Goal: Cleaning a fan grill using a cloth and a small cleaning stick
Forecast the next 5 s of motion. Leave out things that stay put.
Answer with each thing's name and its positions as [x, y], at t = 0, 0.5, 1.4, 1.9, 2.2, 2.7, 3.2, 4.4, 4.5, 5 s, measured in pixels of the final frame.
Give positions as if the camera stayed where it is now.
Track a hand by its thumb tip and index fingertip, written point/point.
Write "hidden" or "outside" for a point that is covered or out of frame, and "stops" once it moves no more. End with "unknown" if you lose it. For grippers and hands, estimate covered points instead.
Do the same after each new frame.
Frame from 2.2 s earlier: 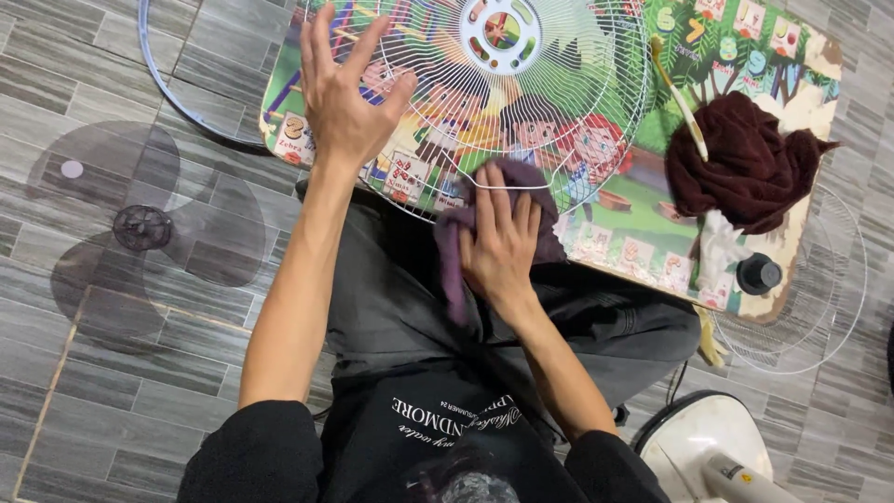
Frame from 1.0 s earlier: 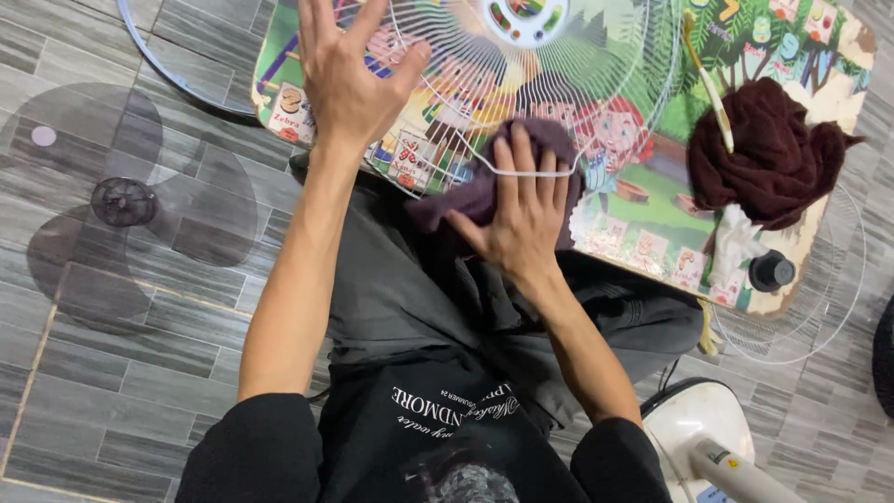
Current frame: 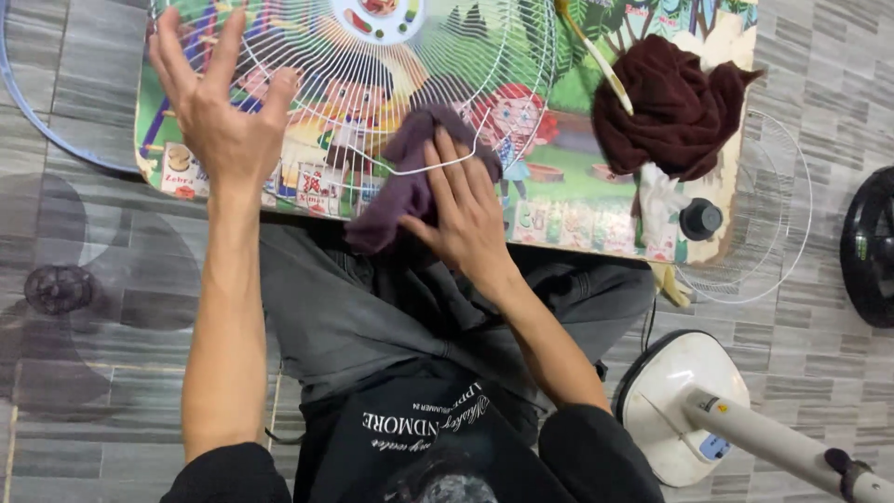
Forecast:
purple cloth: [419, 175] [575, 140] [518, 138] [520, 174] [496, 129] [527, 158] [511, 142] [424, 152] [424, 159] [426, 167]
white wire fan grill with open hub: [380, 35] [362, 24] [378, 51] [367, 32] [366, 36] [361, 41] [368, 41] stops
right hand: [405, 216]/[430, 152] [590, 161]/[606, 134] [485, 166]/[484, 135] [522, 158]/[516, 138] [482, 148]/[466, 121] [544, 125]/[532, 99] [493, 160]/[489, 120] [376, 177]/[364, 155] [363, 161]/[355, 140] [402, 195]/[398, 184]

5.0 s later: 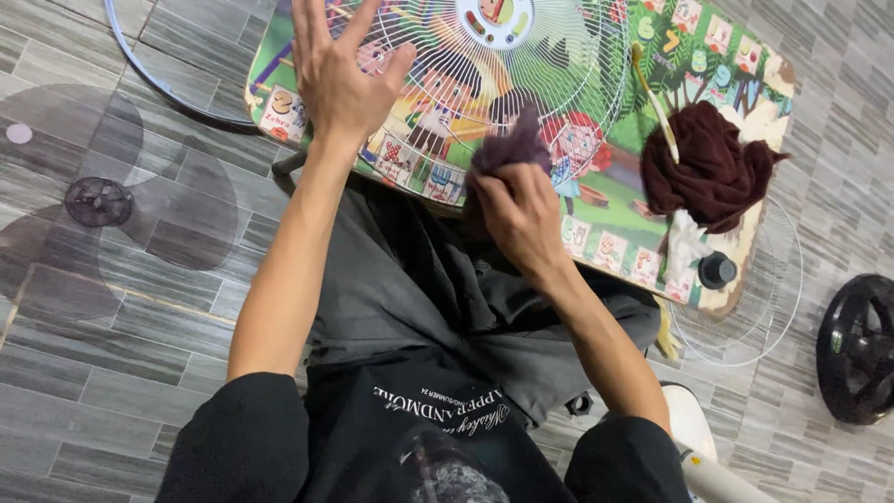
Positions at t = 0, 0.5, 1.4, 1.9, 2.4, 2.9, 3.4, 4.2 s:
purple cloth: [510, 161] [499, 173] [491, 181] [491, 195] [502, 220] [631, 253] [649, 254] [602, 283]
white wire fan grill with open hub: [482, 35] [495, 41] [494, 43] [506, 62] [507, 60] [501, 56] [491, 45] [498, 32]
left hand: [408, 53]/outside [448, 78]/[386, 12] [408, 98]/[389, 39] [393, 105]/[398, 56] [393, 105]/[392, 55] [387, 105]/[391, 49] [383, 100]/[384, 47] [415, 103]/[384, 41]
right hand: [479, 182]/[481, 170] [463, 198]/[487, 186] [449, 210]/[463, 172] [430, 199]/[442, 153] [484, 244]/[505, 218] [689, 303]/[689, 271] [696, 281]/[693, 238] [505, 253]/[541, 214]

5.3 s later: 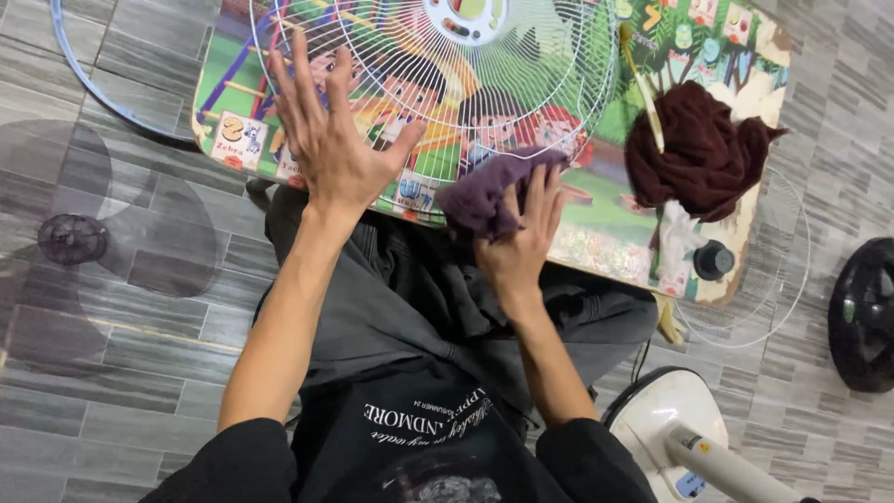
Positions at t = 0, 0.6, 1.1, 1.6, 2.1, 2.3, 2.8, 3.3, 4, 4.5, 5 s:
purple cloth: [496, 193] [502, 200] [476, 179] [617, 137] [559, 150] [550, 159] [476, 146] [454, 224] [261, 132] [399, 124] [437, 128]
white wire fan grill with open hub: [450, 39] [449, 32] [448, 26] [446, 17] [449, 0] [456, 27] [480, 39] [465, 21] [477, 33] [491, 33] [501, 58]
left hand: [422, 117]/[346, 43] [422, 118]/[346, 45] [418, 112]/[345, 39] [420, 116]/[344, 41] [425, 106]/[343, 35] [429, 121]/[348, 50] [358, 117]/[349, 71] [407, 221]/[403, 190] [298, 160]/[270, 122] [412, 143]/[397, 139] [466, 178]/[468, 162]
right hand: [481, 212]/[504, 168] [523, 189]/[531, 174] [498, 138]/[505, 132] [673, 120]/[674, 107] [567, 117]/[569, 115] [513, 165]/[530, 153] [422, 180]/[431, 126] [426, 243]/[406, 221] [556, 130]/[556, 118] [561, 137]/[552, 133] [562, 152]/[557, 148]

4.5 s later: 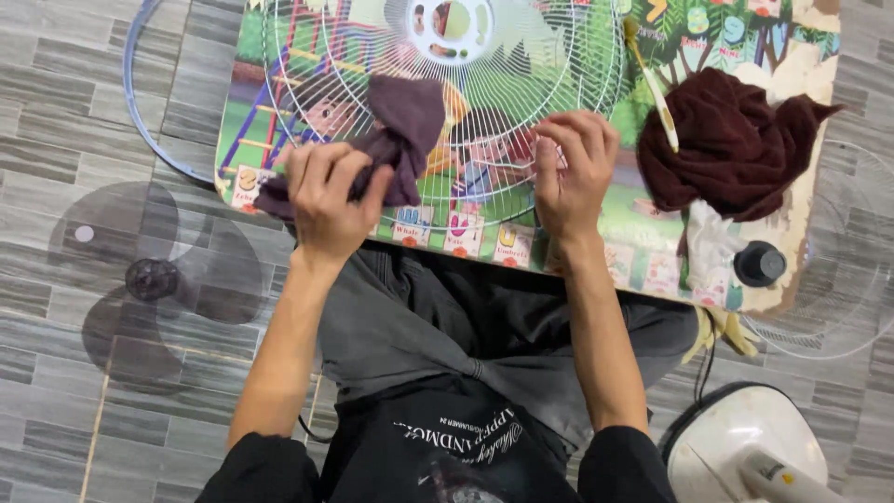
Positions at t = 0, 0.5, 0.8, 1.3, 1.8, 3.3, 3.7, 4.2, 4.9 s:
purple cloth: [370, 147] [397, 148] [415, 196] [378, 153] [45, 206] [364, 152] [382, 172] [383, 178] [365, 176]
white wire fan grill with open hub: [447, 45] [465, 66] [473, 71] [462, 80] [447, 96] [481, 51] [478, 54] [472, 57] [458, 36]
left hand: [387, 163]/[369, 162] [436, 191]/[433, 176] [437, 242]/[447, 236] [325, 128]/[334, 152] outside [439, 181]/[415, 122] [474, 210]/[460, 142] [493, 220]/[471, 149] [478, 212]/[442, 125]
right hand: [540, 137]/[534, 133] [545, 152]/[542, 148] [550, 154]/[544, 155] [540, 150]/[546, 169] [530, 148]/[534, 163] [532, 165]/[548, 186] [532, 157]/[546, 183] [530, 155]/[543, 180] [526, 150]/[541, 172]

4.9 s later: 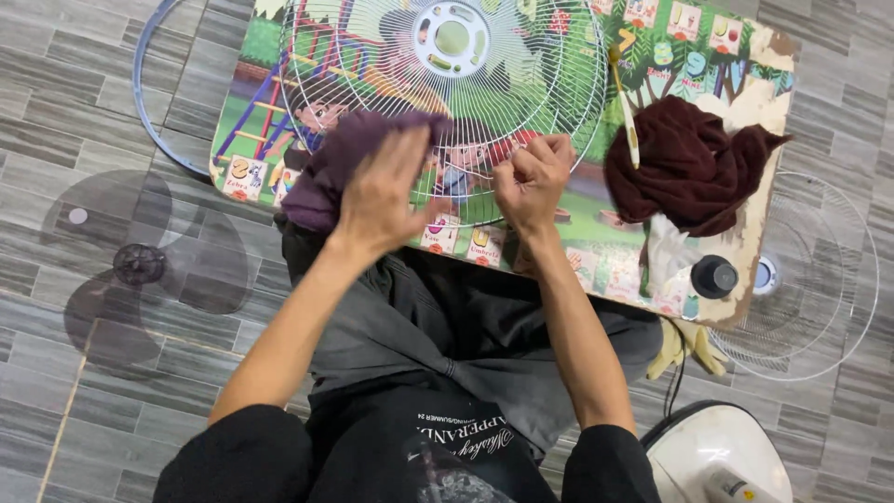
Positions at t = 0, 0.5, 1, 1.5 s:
purple cloth: [356, 168] [319, 150] [335, 178] [254, 190]
left hand: [456, 206]/[428, 129] [385, 166]/[349, 108] [402, 198]/[408, 166] [208, 178]/[208, 156]
right hand: [504, 159]/[516, 179] [510, 159]/[525, 180] [529, 152]/[543, 172] [537, 159]/[555, 180]

